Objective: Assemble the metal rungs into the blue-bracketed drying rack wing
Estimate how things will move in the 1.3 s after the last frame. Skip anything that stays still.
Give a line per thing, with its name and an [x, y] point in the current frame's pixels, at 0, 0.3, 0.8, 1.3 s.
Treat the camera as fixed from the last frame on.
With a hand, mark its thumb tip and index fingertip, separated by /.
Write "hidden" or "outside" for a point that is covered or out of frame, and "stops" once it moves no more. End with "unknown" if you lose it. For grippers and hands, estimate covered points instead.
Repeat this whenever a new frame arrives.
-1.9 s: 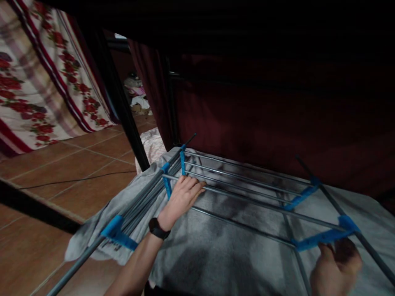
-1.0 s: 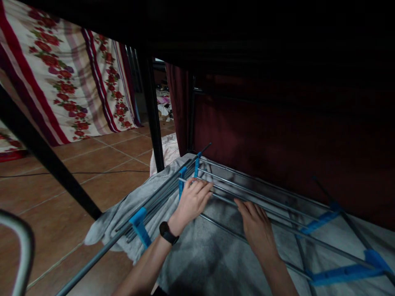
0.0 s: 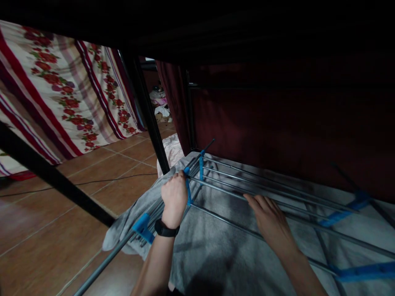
right hand: [259, 210]/[245, 197] [259, 210]/[245, 197] [257, 209]/[244, 196] [247, 204]/[243, 198]

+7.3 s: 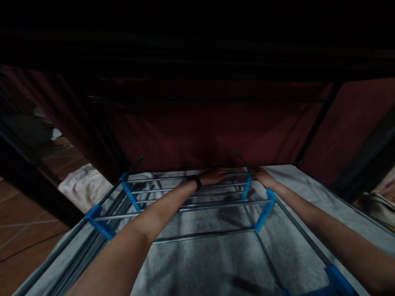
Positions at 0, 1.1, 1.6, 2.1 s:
drying rack frame with blue brackets: [197, 235] hidden [194, 246] [194, 246]
left hand: [226, 178]/[226, 179] [172, 195]/[178, 184] [125, 247]/[137, 234] [130, 266]/[141, 256]

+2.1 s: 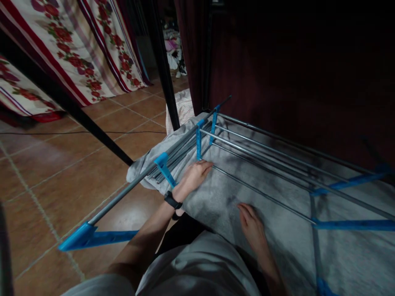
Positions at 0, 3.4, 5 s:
thin metal rung: hidden [385, 33] [242, 213]
left hand: [212, 168]/[216, 167] [283, 93]/[269, 103] [230, 208]/[232, 209]
right hand: [242, 213]/[235, 206] [249, 219]/[241, 207] [286, 239]/[280, 238]

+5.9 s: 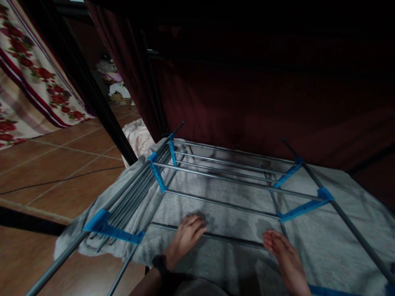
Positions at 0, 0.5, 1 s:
thin metal rung: [215, 237] [216, 235] [211, 225]
left hand: [204, 228]/[205, 227] [195, 220]/[195, 218] [202, 226]/[204, 226]
right hand: [272, 235]/[269, 234] [263, 226]/[263, 227] [279, 239]/[279, 244]

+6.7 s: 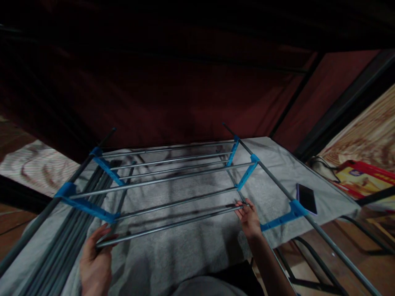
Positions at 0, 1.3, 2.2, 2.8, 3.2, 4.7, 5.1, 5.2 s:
thin metal rung: [182, 222] [218, 200] [179, 210] [198, 222] [190, 224] [184, 223] stops
right hand: [243, 204]/[247, 200] [201, 210]/[194, 205] [195, 214]/[186, 208] [197, 225]/[187, 223] [199, 226]/[193, 218] [239, 205]/[239, 205] stops

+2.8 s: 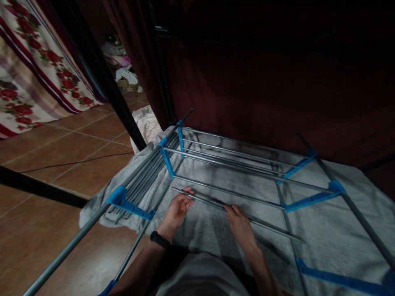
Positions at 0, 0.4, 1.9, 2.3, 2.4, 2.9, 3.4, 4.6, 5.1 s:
thin metal rung: [233, 212] [225, 210] [217, 206] [220, 206] [219, 207] [224, 211] [224, 212] [219, 209] [218, 207]
left hand: [190, 195]/[189, 190] [180, 189]/[178, 192] unknown
right hand: [230, 214]/[221, 207] [233, 216]/[229, 206] [281, 223]/[281, 224] stops

